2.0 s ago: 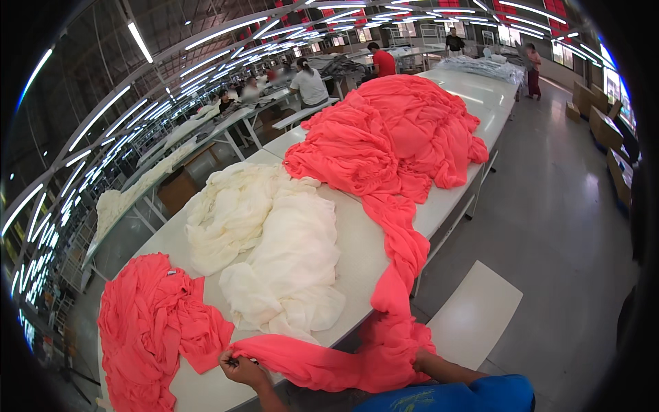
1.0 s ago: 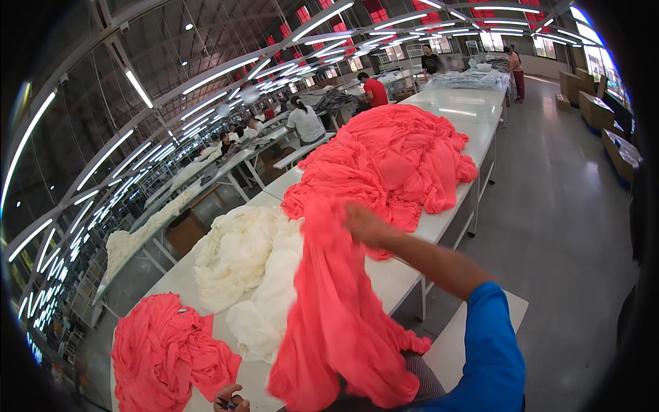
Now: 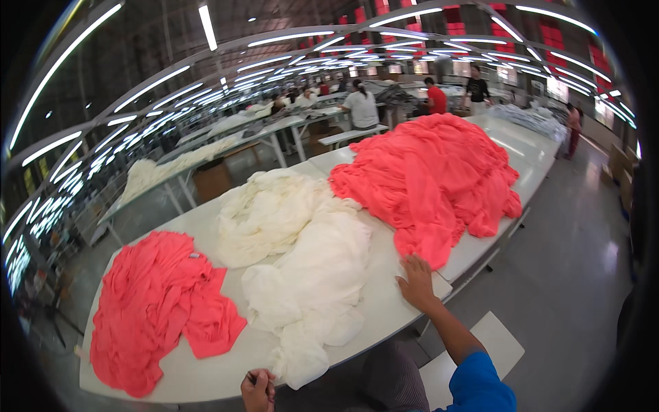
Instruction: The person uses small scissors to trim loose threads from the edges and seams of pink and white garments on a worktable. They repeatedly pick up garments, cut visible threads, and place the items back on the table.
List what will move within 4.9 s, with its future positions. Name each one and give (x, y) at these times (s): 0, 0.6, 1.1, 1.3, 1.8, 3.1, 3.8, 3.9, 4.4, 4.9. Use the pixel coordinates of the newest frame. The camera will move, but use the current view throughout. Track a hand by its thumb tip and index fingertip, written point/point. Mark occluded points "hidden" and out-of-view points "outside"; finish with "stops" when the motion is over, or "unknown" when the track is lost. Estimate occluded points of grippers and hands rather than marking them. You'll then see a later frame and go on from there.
small thread scissors with strap: (251, 378) (210, 357) (166, 341) (159, 340) (162, 329) hidden (293, 317) (308, 324) (310, 339) (301, 344)
pink garment: hidden hidden (135, 315) (131, 316) (131, 312) (142, 280) (213, 311) (236, 317) (253, 320) (248, 321)
left hand: (263, 370)/(267, 373) (216, 348)/(220, 349) (164, 336)/(169, 339) (157, 337)/(156, 338) (162, 327)/(157, 325) (147, 276)/(146, 276) (302, 310)/(303, 304) (319, 319)/(316, 307) (323, 335)/(317, 316) (314, 336)/(309, 329)
right hand: (400, 279)/(405, 263) (377, 301)/(376, 293) (380, 299)/(379, 293) (376, 299)/(376, 294) (379, 298)/(377, 291) (357, 318)/(345, 307) (343, 317)/(340, 312) (338, 326)/(334, 314) (329, 332)/(326, 320) (330, 336)/(321, 326)

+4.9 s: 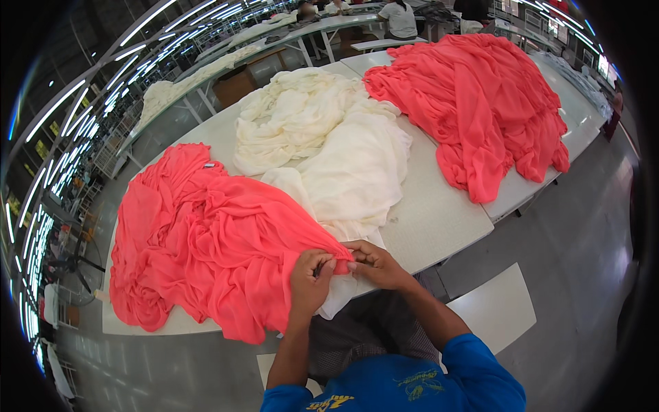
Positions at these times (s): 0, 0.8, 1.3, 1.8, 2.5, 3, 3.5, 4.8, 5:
small thread scissors with strap: (317, 271) (299, 267) (306, 277) (318, 288) (340, 312) (341, 310) (349, 310) (331, 316) (337, 320)
pink garment: (255, 247) (255, 252) (258, 255) (260, 256) (267, 256) (268, 254) (272, 254) stops
left hand: (333, 262)/(328, 253) (316, 258)/(317, 264) (324, 269)/(327, 264) (337, 281)/(333, 271) (347, 322)/(347, 309) (347, 320)/(347, 306) (347, 325)/(346, 312) (341, 304)/(336, 302) (349, 309)/(345, 309)
right hand: (351, 264)/(342, 250) (353, 277)/(352, 257) (335, 292)/(340, 278) (356, 295)/(356, 298) (361, 305)/(360, 306) (360, 306)/(358, 306) (376, 299)/(373, 298) (355, 298)/(349, 283) (357, 299)/(352, 283)

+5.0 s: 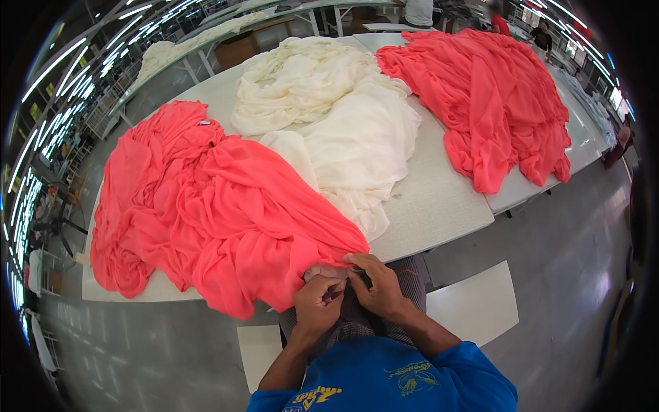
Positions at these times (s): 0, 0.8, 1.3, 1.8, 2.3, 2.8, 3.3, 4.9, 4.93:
small thread scissors with strap: (329, 296) (337, 300) (343, 306) (343, 294) (337, 310) (338, 320) (338, 305) (290, 315) (293, 315)
pink garment: (268, 221) (266, 222) (265, 224) (266, 225) (265, 224) (266, 222) (266, 222) (244, 227) (244, 227)
left hand: (343, 285)/(339, 284) (350, 289)/(347, 291) (356, 299)/(352, 297) (343, 299)/(346, 293) (338, 295)/(343, 291) (340, 302)/(344, 296) (354, 303)/(348, 284) (300, 302)/(295, 302) (302, 302)/(297, 302)
right hand: (353, 274)/(349, 257) (354, 278)/(353, 262) (350, 283)/(354, 277) (356, 289)/(358, 286) (354, 290)/(356, 287) (359, 290)/(362, 286) (378, 278)/(380, 262) (339, 267)/(343, 256) (339, 265)/(343, 254)

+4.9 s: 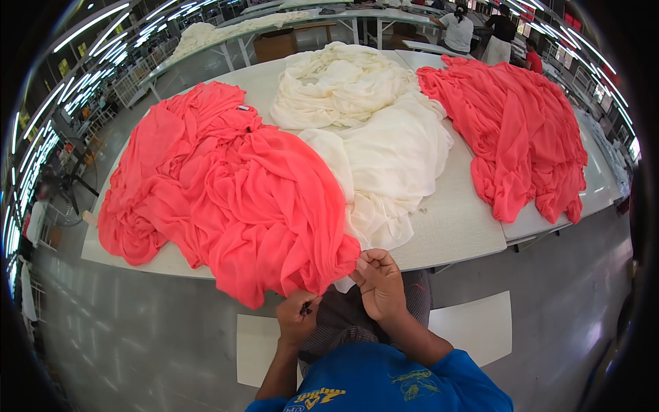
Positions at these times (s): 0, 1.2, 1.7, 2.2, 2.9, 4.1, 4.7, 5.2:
small thread scissors with strap: (306, 308) (318, 303) (320, 302) (316, 312) (321, 296) (320, 301) (325, 297) (326, 296)
left hand: (317, 297)/(313, 297) (332, 304)/(319, 292) (333, 303)/(322, 293) (331, 307)/(319, 298) (322, 299)/(324, 289) (331, 308)/(329, 299) (329, 302)/(327, 290) (331, 299)/(329, 288)
right hand: (364, 265)/(369, 255) (344, 277)/(356, 267) (342, 280)/(354, 269) (345, 277)/(355, 265) (346, 276)/(355, 266) (349, 276)/(357, 267) stops

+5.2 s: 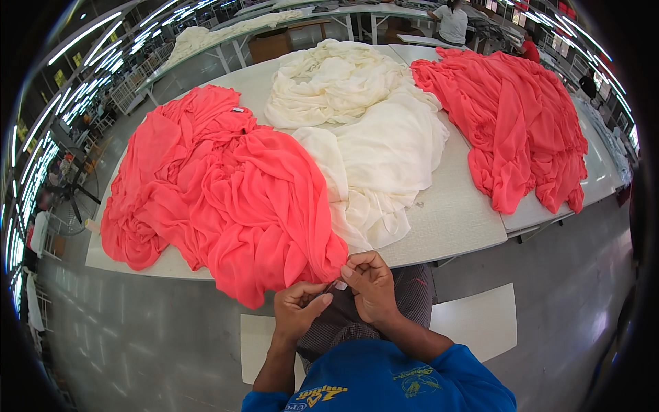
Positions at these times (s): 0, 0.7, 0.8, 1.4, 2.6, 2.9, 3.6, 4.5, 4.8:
small thread scissors with strap: (322, 294) (318, 306) (318, 307) (289, 260) (197, 227) (213, 223) (279, 278) (273, 274) (291, 249)
pink garment: (268, 214) (268, 215) (267, 215) (264, 211) (283, 207) (293, 220) (273, 204) (387, 202) (382, 202)
left hand: (327, 297)/(326, 285) (330, 302)/(327, 292) (332, 308)/(324, 291) (310, 254)/(308, 255) (212, 217)/(215, 221) (231, 216)/(234, 221) (299, 263)/(298, 259) (284, 259)/(286, 259) (303, 244)/(303, 243)
right hand: (346, 270)/(353, 262) (346, 272)/(352, 263) (347, 271)/(353, 263) (345, 266)/(351, 245) (372, 187)/(372, 181) (372, 204)/(368, 197) (362, 189)/(354, 174) (503, 194)/(499, 188) (482, 198)/(493, 188)

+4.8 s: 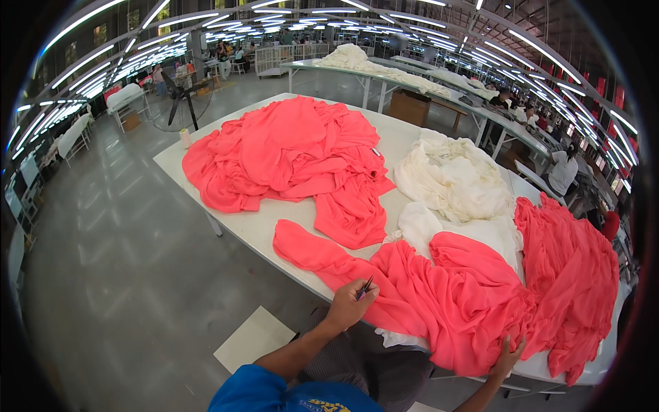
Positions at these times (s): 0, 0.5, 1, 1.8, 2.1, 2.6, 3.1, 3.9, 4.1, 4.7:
small thread scissors with strap: (364, 289) (368, 282) (351, 257) (319, 120) (357, 160) (365, 276) (382, 291) (368, 267) (374, 260) (407, 322)
pink garment: (438, 299) (459, 300) (493, 274) (521, 249) (484, 260) (436, 268) (433, 263) (444, 271) stops
left hand: (375, 291)/(375, 291) (382, 280)/(382, 283) (365, 256)/(366, 258) (356, 120)/(352, 118) (369, 167)/(367, 167) (374, 280)/(377, 276) (383, 297)/(389, 286) (382, 273)/(382, 272) (390, 264)/(387, 264) (413, 325)/(422, 309)
right hand: (511, 337)/(522, 333) (587, 310)/(592, 297) (623, 224)/(620, 207) unknown

